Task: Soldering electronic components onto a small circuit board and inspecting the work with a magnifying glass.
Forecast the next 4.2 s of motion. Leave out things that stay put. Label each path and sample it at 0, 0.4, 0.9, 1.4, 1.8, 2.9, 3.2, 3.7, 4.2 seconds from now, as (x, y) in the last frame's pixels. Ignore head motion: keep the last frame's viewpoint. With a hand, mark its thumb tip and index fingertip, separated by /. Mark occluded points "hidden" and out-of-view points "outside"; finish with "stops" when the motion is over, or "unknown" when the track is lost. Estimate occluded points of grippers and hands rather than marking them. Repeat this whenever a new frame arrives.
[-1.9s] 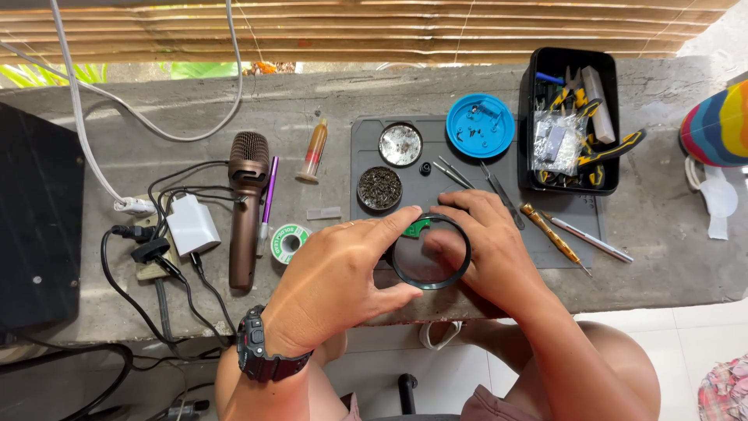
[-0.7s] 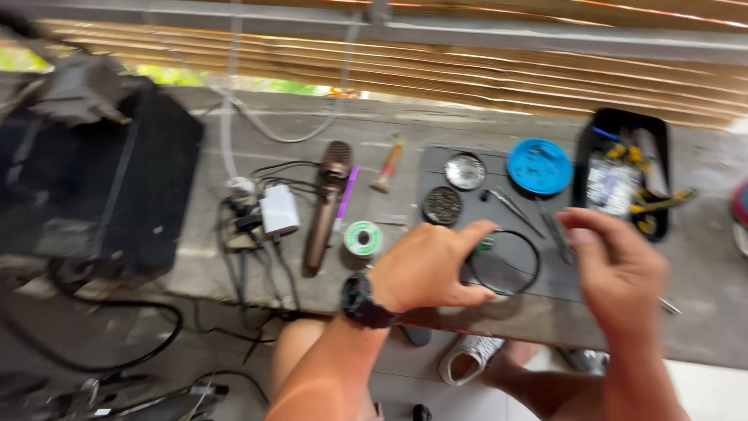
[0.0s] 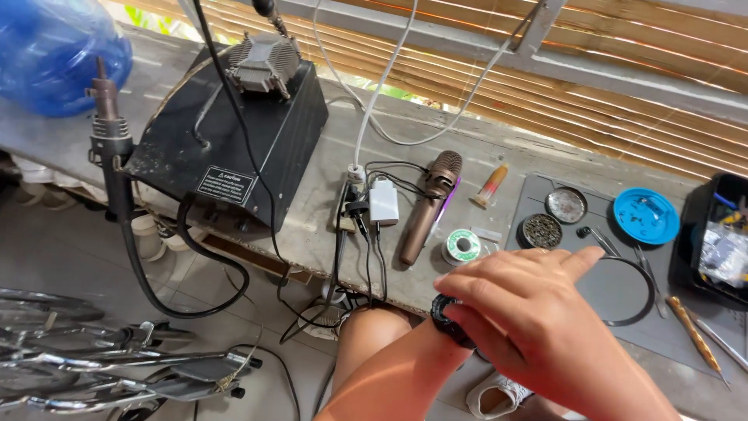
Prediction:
black-rimmed magnifying glass: (614, 291) (598, 294) (536, 324) (542, 395) (489, 387) (411, 225) (411, 228) (493, 297) (567, 365)
white and black soldering iron: (265, 8) (265, 8) (265, 8) (265, 8) (265, 8) outside outside (637, 85) (680, 272)
left hand: (565, 301)/(584, 247) (575, 339)/(582, 261) (535, 366)/(516, 284) outside/(519, 350) outside/(458, 347) (433, 258)/(387, 195) (437, 262)/(387, 193) (499, 347)/(482, 253) (554, 411)/(566, 321)
right hand: (456, 309)/(438, 289) (609, 338)/(595, 328) (664, 391)/(654, 379) outside (574, 398)/(565, 399) outside outside (619, 93)/(606, 77) (659, 263)/(656, 260)

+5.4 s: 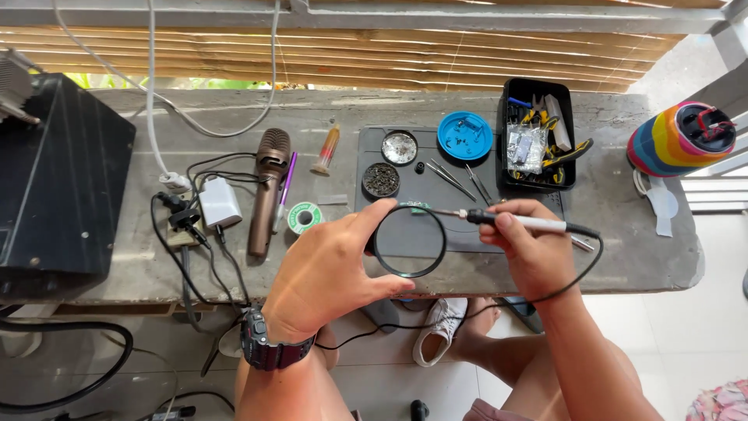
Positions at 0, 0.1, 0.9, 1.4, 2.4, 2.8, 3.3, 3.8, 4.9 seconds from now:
black-rimmed magnifying glass: (409, 241) (434, 233) (465, 235) (465, 229) (454, 204) (467, 227) (465, 227) (468, 232) (468, 232)
white and black soldering iron: (508, 220) (518, 223) (519, 211) (516, 209) (517, 208) (518, 208) (515, 207) stops
left hand: (409, 287)/(393, 206) (433, 281)/(417, 193) (458, 280)/(448, 192) (458, 273)/(448, 185) (443, 249)/(440, 164) (451, 273)/(454, 183) (449, 273)/(453, 183) (449, 279)/(455, 189) (448, 282)/(455, 192)
right hand: (501, 215)/(496, 212) (512, 216)/(510, 219) (517, 204)/(517, 219) (514, 203)/(512, 214) (512, 200)/(514, 214) (513, 202)/(514, 215) (512, 202)/(513, 214) (510, 203)/(510, 217) (506, 200)/(506, 215)

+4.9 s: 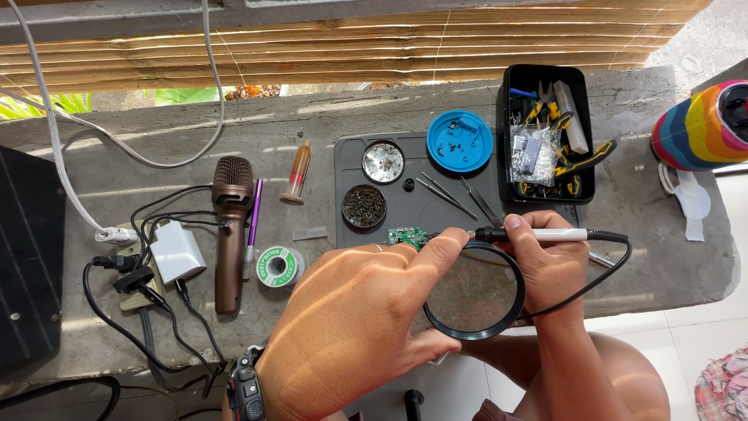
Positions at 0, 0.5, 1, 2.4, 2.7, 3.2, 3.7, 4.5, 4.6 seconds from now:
black-rimmed magnifying glass: (473, 291) (473, 291) (475, 291) (473, 295) (475, 297) (447, 219) (227, 162) (527, 75) (523, 84)
white and black soldering iron: (520, 235) (520, 235) (519, 235) (524, 235) (527, 236) (534, 233) (539, 233) (537, 250) (535, 248)
left hand: (452, 351)/(454, 242) (451, 349)/(455, 240) (452, 351)/(455, 242) (454, 351)/(456, 240) (454, 351)/(457, 242) (459, 287)/(411, 167) (220, 225)/(157, 169) (501, 120)/(507, 124) (502, 116)/(503, 133)
right hand: (513, 217)/(513, 233) (513, 217)/(513, 233) (512, 217)/(511, 234) (517, 216)/(517, 229) (520, 218)/(521, 230) (537, 218)/(533, 227) (547, 218)/(542, 225) (535, 230)/(532, 245) (530, 229)/(527, 245)

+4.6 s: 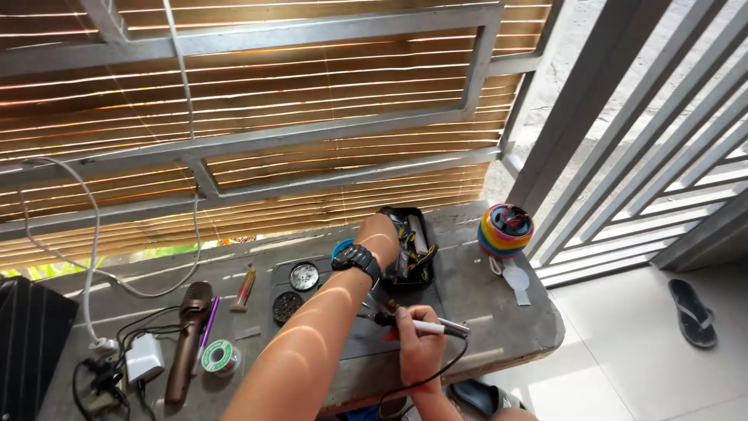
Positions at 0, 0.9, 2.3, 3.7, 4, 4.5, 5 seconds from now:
left hand: (385, 240)/(388, 251) (284, 331)/(285, 332) (321, 345)/(315, 325) stops
right hand: (402, 309)/(404, 321) (412, 313)/(413, 313) (410, 320)/(423, 303) stops

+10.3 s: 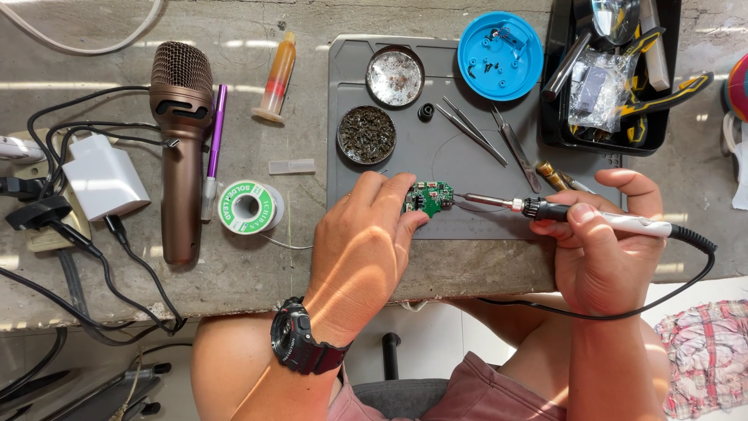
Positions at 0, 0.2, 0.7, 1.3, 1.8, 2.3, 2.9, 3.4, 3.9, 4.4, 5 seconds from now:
small green circuit board: (429, 198) (429, 198) (429, 196) (430, 196) (429, 195) (428, 194) (428, 223) (428, 223) (428, 223) (428, 223) hidden
white and black soldering iron: (580, 215) (580, 216) (578, 216) (578, 216) (579, 215) (579, 214) (511, 274) (251, 264) (269, 225) (261, 212) (311, 218)
left hand: (422, 214)/(411, 182) (424, 215)/(412, 183) (422, 213)/(409, 179) (422, 213)/(412, 179) (422, 213)/(409, 178) (422, 212)/(408, 177) (429, 286)/(432, 278) (259, 294)/(279, 281) (278, 250)/(286, 237) (271, 239)/(264, 210) (315, 242)/(321, 238)
right hand: (579, 210)/(603, 182) (579, 209)/(604, 182) (577, 209)/(603, 183) (577, 209)/(601, 183) (580, 208)/(604, 182) (578, 206)/(603, 180) (498, 310)/(529, 276) (366, 263)/(361, 226) (336, 144)/(324, 144) (270, 71)/(250, 52) (357, 154)/(323, 113)

